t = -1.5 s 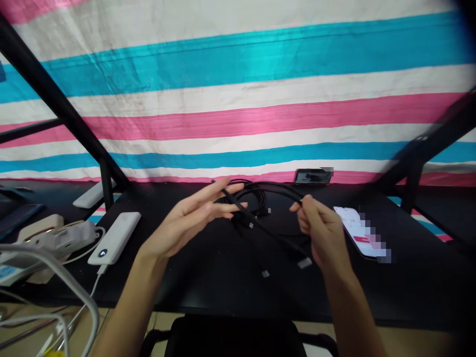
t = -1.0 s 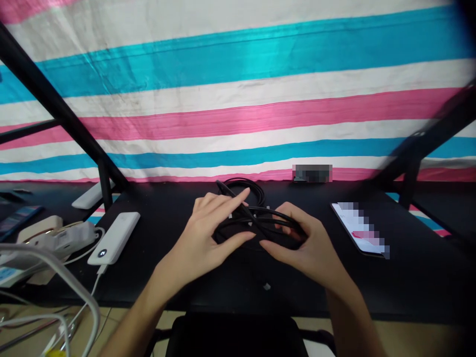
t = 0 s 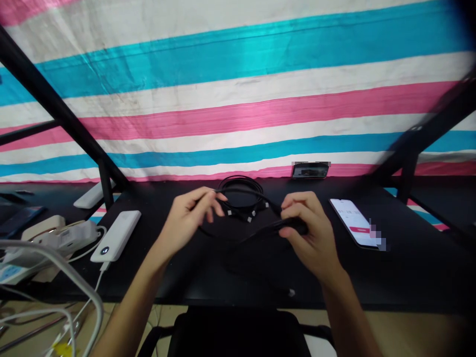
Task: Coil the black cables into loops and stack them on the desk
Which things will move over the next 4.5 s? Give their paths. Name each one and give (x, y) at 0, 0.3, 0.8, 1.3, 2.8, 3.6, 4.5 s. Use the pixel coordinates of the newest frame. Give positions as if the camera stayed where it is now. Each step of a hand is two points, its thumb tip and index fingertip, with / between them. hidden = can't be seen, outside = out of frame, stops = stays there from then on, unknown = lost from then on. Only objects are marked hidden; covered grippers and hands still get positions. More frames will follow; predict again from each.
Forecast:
black cable with silver plugs: (251, 228) (261, 225) (247, 224) (266, 230) (242, 229) (245, 219) (240, 190)
left hand: (214, 191)/(224, 201) (247, 206)/(259, 227) (234, 211)/(238, 216) (250, 221)/(238, 231) (204, 199)/(217, 207) (234, 224)/(228, 234) (227, 192)/(224, 199)
right hand: (273, 223)/(282, 225) (260, 211)/(266, 215) (260, 220)/(256, 203) (288, 206)/(286, 193) (262, 214)/(267, 228) (263, 216)/(272, 236) (251, 195)/(251, 199)

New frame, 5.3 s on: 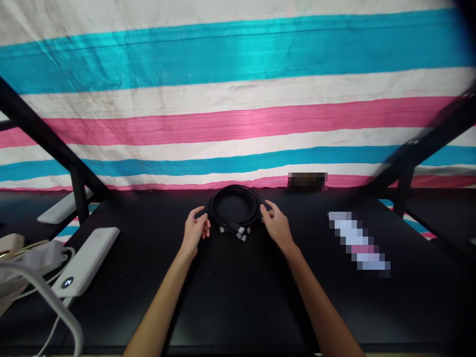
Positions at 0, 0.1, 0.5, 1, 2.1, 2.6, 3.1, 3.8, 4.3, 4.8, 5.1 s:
left hand: (211, 212)/(205, 207) (208, 212)/(205, 208) (205, 211)/(205, 214) (204, 209)/(208, 215) (203, 210)/(208, 215) (203, 209)/(207, 214) (203, 209)/(207, 214) (202, 209)/(204, 209) (209, 213)/(209, 215) (244, 244)/(239, 224) (244, 240)/(236, 224)
right hand: (262, 206)/(264, 202) (266, 208)/(267, 204) (266, 215)/(266, 216) stops

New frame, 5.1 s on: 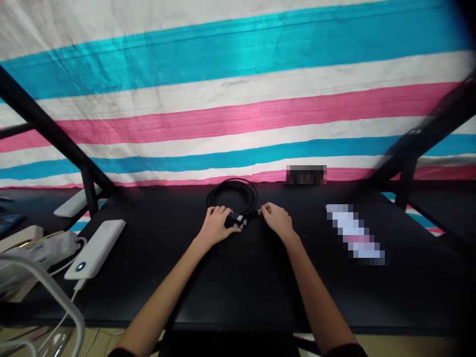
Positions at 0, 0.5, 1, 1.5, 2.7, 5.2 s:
black cable with silver plugs: (232, 198) (193, 202) (178, 206) (171, 206) (131, 195) (209, 242)
bundle of coiled black cables: (232, 201) (193, 205) (178, 208) (173, 208) (156, 206) (156, 206)
left hand: (241, 230)/(234, 216) (201, 229)/(195, 219) (189, 218)/(189, 215) (192, 212)/(185, 208) (146, 194)/(144, 193) unknown

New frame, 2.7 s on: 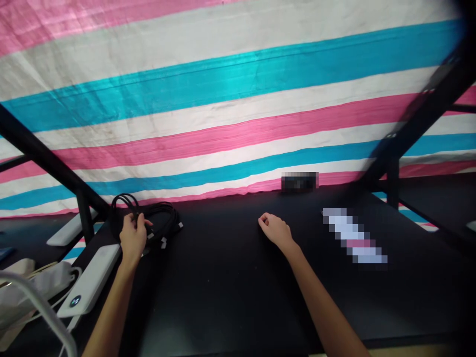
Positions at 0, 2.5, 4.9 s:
black cable with silver plugs: (128, 217) (210, 260) (210, 260)

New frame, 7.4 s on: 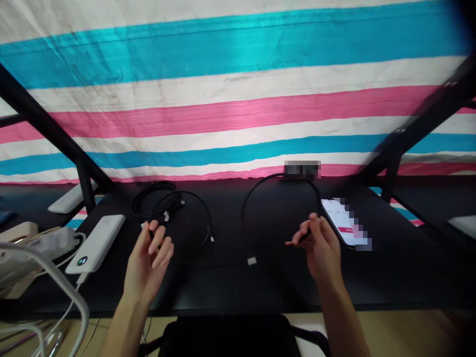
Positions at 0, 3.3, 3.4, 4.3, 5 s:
black cable with silver plugs: (237, 230) (238, 266) (255, 265) (249, 211) (230, 229)
left hand: (151, 225)/(155, 229) (114, 194)/(129, 203) (174, 192)/(184, 197) (184, 226)/(190, 231) (204, 225)/(208, 240)

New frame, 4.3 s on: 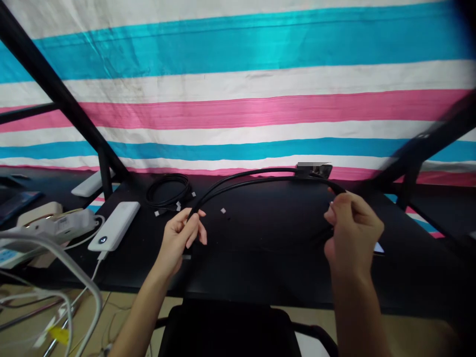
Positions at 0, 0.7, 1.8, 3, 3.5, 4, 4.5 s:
black cable with silver plugs: (264, 203) (244, 219) (235, 213) (258, 211) (258, 232) (247, 220) (248, 232)
left hand: (202, 213)/(206, 218) (223, 212)/(224, 227) (195, 188)/(194, 189) (218, 211)/(213, 204) (244, 226)/(247, 196) (210, 200)/(212, 212) (221, 220)/(223, 221)
right hand: (334, 194)/(329, 195) (265, 220)/(273, 214) (272, 211)/(277, 237) (307, 205)/(292, 220) (260, 235)/(256, 225) (272, 213)/(273, 224) (273, 218)/(282, 235)

